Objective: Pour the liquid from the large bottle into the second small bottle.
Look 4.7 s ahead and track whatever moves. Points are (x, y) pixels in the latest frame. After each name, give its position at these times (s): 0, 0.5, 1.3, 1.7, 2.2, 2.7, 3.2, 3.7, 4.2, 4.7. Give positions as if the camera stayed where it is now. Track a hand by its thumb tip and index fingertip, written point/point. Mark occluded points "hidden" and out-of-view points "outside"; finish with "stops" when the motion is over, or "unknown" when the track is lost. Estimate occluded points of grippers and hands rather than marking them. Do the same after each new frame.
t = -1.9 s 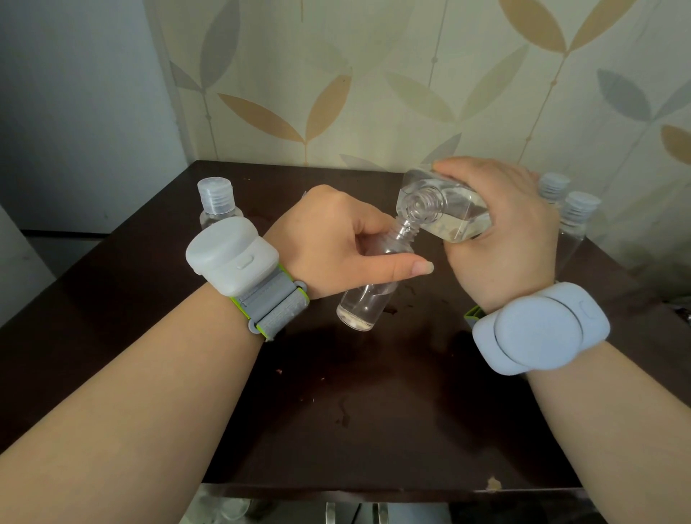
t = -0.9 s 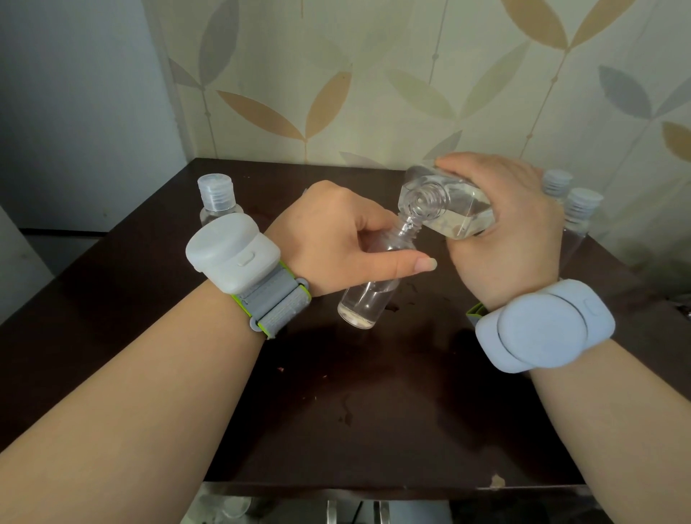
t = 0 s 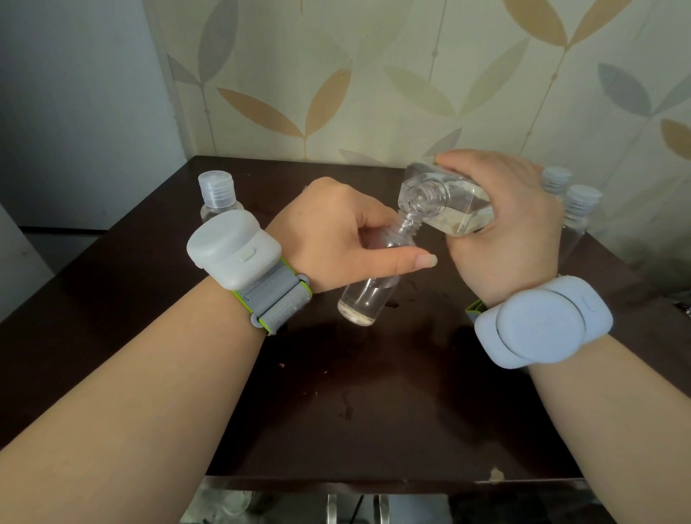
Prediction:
small clear bottle: (378, 271) (378, 272) (377, 271) (378, 271) (377, 272) (378, 272) (377, 271) (378, 263) (384, 253) (374, 255)
left hand: (433, 251)/(408, 243) (434, 251)/(403, 243) (432, 252)/(408, 243) (435, 250)/(405, 244) (433, 252)/(401, 245) (433, 250)/(400, 245) (432, 250)/(403, 244) (434, 247)/(406, 239) (425, 247)/(423, 227) (387, 284)/(401, 226)
right hand: (450, 220)/(432, 165) (449, 221)/(430, 169) (450, 224)/(433, 168) (449, 221)/(431, 167) (447, 223)/(430, 167) (447, 225)/(431, 167) (449, 223)/(432, 167) (449, 222)/(440, 164) (455, 220)/(450, 158) (451, 214)/(449, 159)

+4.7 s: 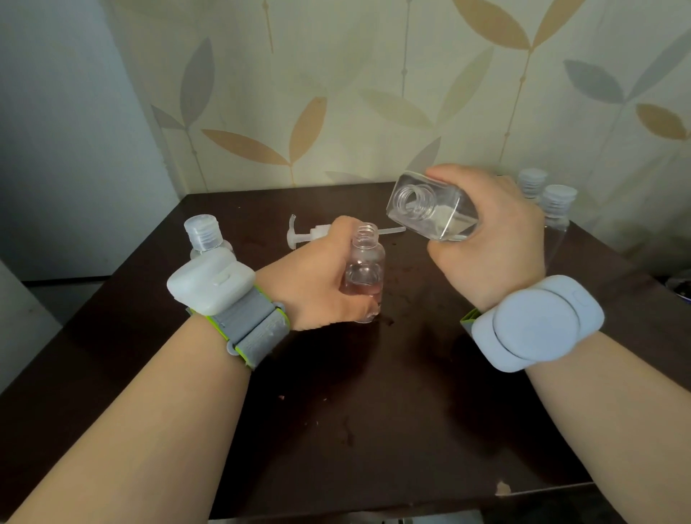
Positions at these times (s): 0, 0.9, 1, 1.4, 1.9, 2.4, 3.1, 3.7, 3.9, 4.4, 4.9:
left hand: (380, 302)/(385, 244) (383, 288)/(396, 219) (382, 290)/(395, 223) (385, 299)/(395, 230) (386, 303)/(399, 234) (390, 307)/(406, 236) (388, 306)/(408, 236) (389, 308)/(405, 235) (390, 308)/(406, 232) (386, 305)/(404, 233) (391, 309)/(406, 235)
right hand: (434, 227)/(423, 175) (440, 227)/(440, 178) (439, 231)/(441, 179) (443, 232)/(438, 184) (442, 234)/(436, 187) stops

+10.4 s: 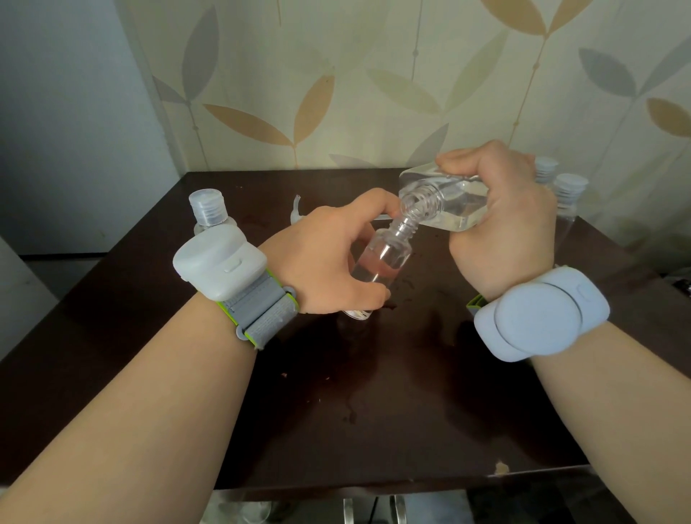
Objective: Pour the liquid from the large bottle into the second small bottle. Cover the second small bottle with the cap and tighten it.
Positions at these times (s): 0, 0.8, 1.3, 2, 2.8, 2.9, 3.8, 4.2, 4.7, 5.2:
large clear rectangular bottle: (451, 196) (451, 197) (452, 196) (452, 196) (448, 195) (448, 194) (435, 210) stops
small clear bottle: (380, 265) (380, 264) (381, 265) (380, 264) (378, 253) (378, 249) (384, 228) (392, 233) (389, 218) (363, 182)
left hand: (389, 292)/(409, 221) (390, 293)/(407, 219) (388, 289)/(409, 217) (387, 290)/(407, 217) (394, 280)/(407, 209) (395, 276)/(406, 202) (398, 254)/(383, 196) (403, 259)/(393, 200) (417, 233)/(389, 166) (403, 186)/(356, 130)
right hand: (454, 225)/(441, 178) (460, 224)/(443, 175) (456, 224)/(443, 177) (457, 223)/(444, 176) (445, 222)/(439, 170) (433, 223)/(437, 169) (412, 214)/(455, 174) (406, 219)/(446, 178) (415, 195)/(471, 141) (397, 210)/(395, 170)

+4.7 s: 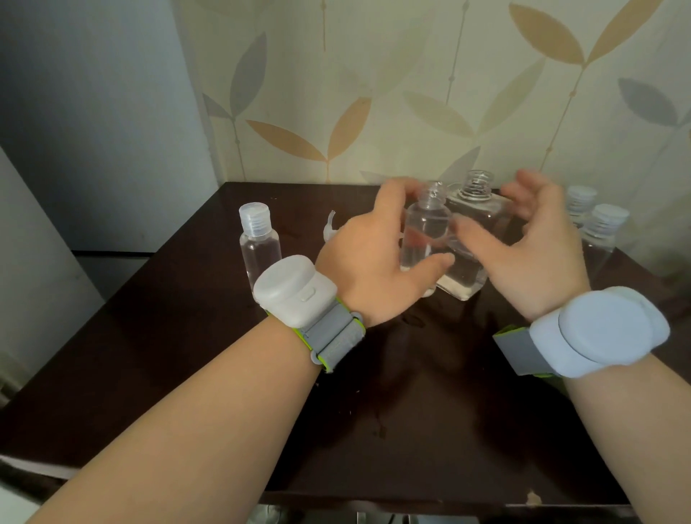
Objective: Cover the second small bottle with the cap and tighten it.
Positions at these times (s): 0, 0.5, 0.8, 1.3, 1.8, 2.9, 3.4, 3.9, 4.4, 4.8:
small clear bottle: (424, 239) (402, 203) (423, 215) (432, 224) (428, 231) (411, 261) stops
small translucent bottle cap: hidden hidden hidden (341, 297) hidden (394, 204) (413, 197) (411, 201) (407, 203) (414, 207)
left hand: (451, 255)/(427, 189) (443, 210)/(398, 154) (467, 225)/(444, 162) (390, 178)/(401, 162) (357, 304)/(359, 261) (424, 188)/(416, 162) (418, 183)/(418, 179) (435, 182)/(409, 186) (425, 192)/(398, 191) (449, 193)/(398, 204)
right hand: (449, 217)/(507, 167) (434, 232)/(434, 194) (405, 262)/(414, 223) (407, 256)/(414, 238) (404, 263)/(412, 240) (400, 299)/(414, 281) (393, 289)/(418, 274) (392, 292)/(414, 275) (394, 291)/(417, 278) (389, 297)/(414, 284)

